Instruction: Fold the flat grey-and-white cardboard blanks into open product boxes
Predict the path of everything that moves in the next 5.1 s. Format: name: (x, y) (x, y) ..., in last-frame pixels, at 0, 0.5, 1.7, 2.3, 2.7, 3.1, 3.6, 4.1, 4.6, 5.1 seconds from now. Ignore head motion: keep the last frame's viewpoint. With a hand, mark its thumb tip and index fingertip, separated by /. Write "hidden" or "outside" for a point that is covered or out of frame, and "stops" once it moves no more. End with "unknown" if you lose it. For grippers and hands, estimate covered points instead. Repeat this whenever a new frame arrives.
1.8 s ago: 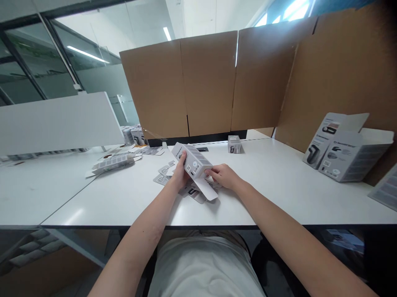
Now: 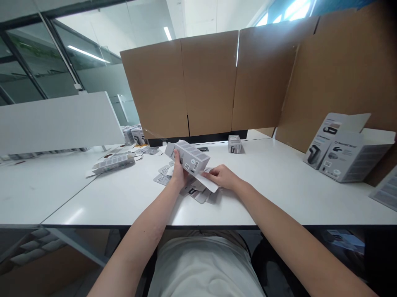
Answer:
grey-and-white cardboard product box: (190, 158) (190, 154) (181, 152) (185, 152) (181, 153) stops
left hand: (175, 149)/(189, 151) (188, 151)/(193, 153) (183, 148)/(186, 150) (186, 150)/(192, 151) (183, 149)/(189, 151) (177, 149)/(186, 151) (177, 149)/(188, 152) (178, 149)/(189, 152) (179, 149)/(189, 152) (173, 149)/(186, 151)
right hand: (200, 174)/(213, 183) (205, 166)/(213, 175) (214, 163)/(217, 170) (217, 166)/(223, 171) (215, 163)/(221, 171) (209, 160)/(213, 171) (208, 161)/(211, 175) (207, 162)/(213, 176) (207, 163)/(214, 177) (202, 175)/(204, 156)

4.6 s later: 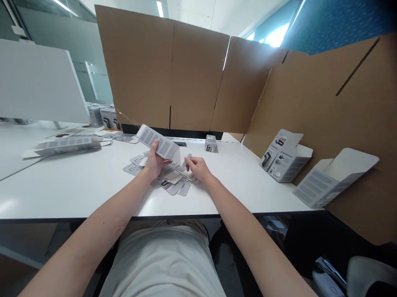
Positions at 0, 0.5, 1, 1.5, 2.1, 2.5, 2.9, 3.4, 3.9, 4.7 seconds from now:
grey-and-white cardboard product box: (159, 144) (158, 144) (165, 146) (168, 146) stops
left hand: (157, 139)/(167, 144) (150, 138)/(164, 143) (165, 142)/(174, 147) (172, 145)/(179, 152) (173, 145)/(180, 154) (175, 147)/(180, 156) stops
right hand: (183, 157)/(188, 171) (177, 168)/(182, 150) (179, 162)/(186, 143) stops

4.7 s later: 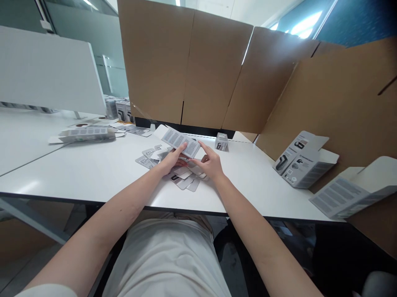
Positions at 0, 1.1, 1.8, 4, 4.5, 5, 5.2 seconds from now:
grey-and-white cardboard product box: (181, 143) (185, 145) (187, 148) hidden hidden (314, 179) (314, 179)
left hand: (188, 142)/(188, 150) (190, 145)/(188, 153) (190, 146)/(191, 156) (198, 181)/(195, 170) (198, 181)/(195, 170) (200, 179)/(196, 169) (202, 176)/(197, 169)
right hand: (189, 159)/(196, 140) (190, 160)/(193, 145) (192, 158)/(193, 148) unknown

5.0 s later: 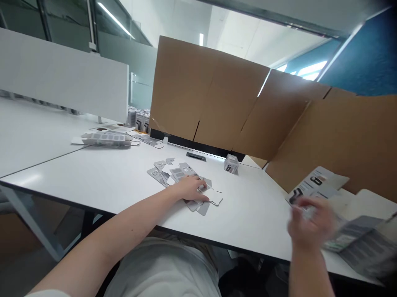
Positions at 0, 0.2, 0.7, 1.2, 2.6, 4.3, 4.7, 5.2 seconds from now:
grey-and-white cardboard product box: (185, 174) (185, 174) (191, 179) (195, 176) (191, 159) (196, 158) stops
left hand: (211, 202)/(206, 189) (212, 198)/(207, 189) (191, 176)/(181, 169) (188, 167)/(184, 160) (198, 160)/(193, 155) (184, 155)/(199, 163) (187, 152)/(202, 166) (184, 152)/(198, 161)
right hand: (291, 205)/(281, 195) (217, 182)/(218, 180) (205, 192)/(209, 182) (208, 190)/(213, 180) (202, 178)/(198, 175) unknown

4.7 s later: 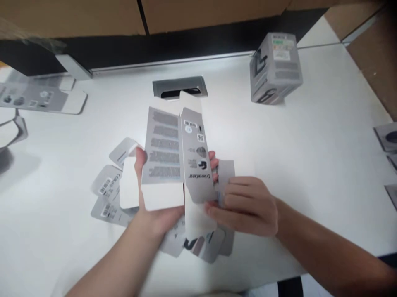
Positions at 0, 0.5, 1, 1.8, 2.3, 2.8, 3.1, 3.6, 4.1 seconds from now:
grey-and-white cardboard product box: (178, 153) (172, 151) (165, 153) (163, 143) (174, 141) (177, 148) (174, 154) (186, 160) (168, 155)
left hand: (139, 138)/(200, 141) (132, 143)/(185, 133) (128, 150)/(173, 130) (139, 154)/(178, 135) (164, 157)/(185, 140) (196, 163)/(181, 136) (201, 168)/(180, 139) (207, 180)/(193, 143) unknown
right hand: (207, 195)/(208, 203) (209, 188)/(201, 190) (210, 186)/(216, 201) (198, 187)/(186, 166) (197, 180)/(195, 147) (220, 172)/(228, 168) (221, 158)/(237, 145) (221, 176)/(214, 169) (255, 162)/(247, 145)

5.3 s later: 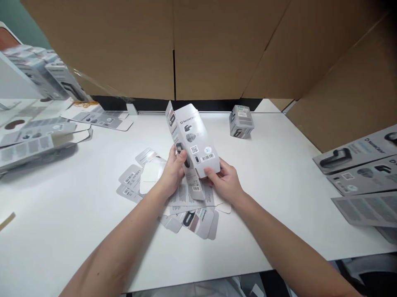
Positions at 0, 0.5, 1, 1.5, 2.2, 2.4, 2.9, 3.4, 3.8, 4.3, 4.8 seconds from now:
grey-and-white cardboard product box: (193, 144) (190, 146) (190, 150) (188, 150) (185, 137) (187, 147) (182, 148) (191, 151) (190, 152) (171, 147) (174, 146)
left hand: (188, 149)/(188, 141) (197, 152)/(198, 155) (190, 147)/(195, 153) (194, 153)/(198, 155) (184, 149)/(190, 139) (172, 138)/(187, 139) (178, 142)/(192, 146) (195, 153)/(205, 156) (181, 145)/(194, 146) (173, 143)/(173, 140) (180, 142)/(176, 138)
right hand: (203, 168)/(202, 163) (194, 175)/(201, 154) (206, 168)/(208, 155) (203, 171)/(205, 173) (206, 162)/(207, 165) (216, 157)/(213, 157) (205, 174)/(202, 163) (210, 163)/(216, 152) (208, 161)/(209, 173) (217, 155)/(220, 167) (217, 159)/(223, 172)

